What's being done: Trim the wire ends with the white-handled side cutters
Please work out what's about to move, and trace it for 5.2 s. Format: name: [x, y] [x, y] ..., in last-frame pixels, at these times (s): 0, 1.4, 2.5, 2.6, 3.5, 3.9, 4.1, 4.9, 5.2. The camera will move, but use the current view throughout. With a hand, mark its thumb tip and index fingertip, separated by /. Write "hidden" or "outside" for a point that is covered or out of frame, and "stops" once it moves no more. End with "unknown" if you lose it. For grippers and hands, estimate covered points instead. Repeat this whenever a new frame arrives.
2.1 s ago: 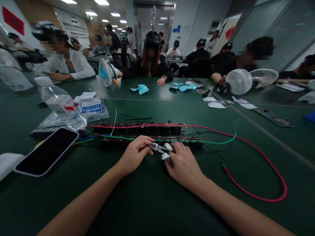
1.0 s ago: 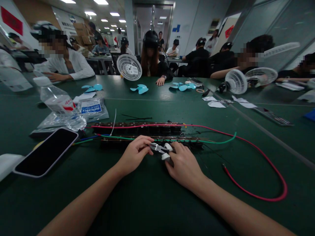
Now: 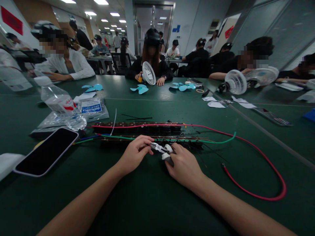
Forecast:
right hand: [166, 158]/[169, 161] [166, 158]/[169, 160] [166, 159]/[169, 161] [166, 159]/[169, 161] [165, 160]/[167, 160] [169, 165]/[168, 161] [168, 161]/[169, 155] [170, 160]/[168, 150] [172, 161]/[170, 153]

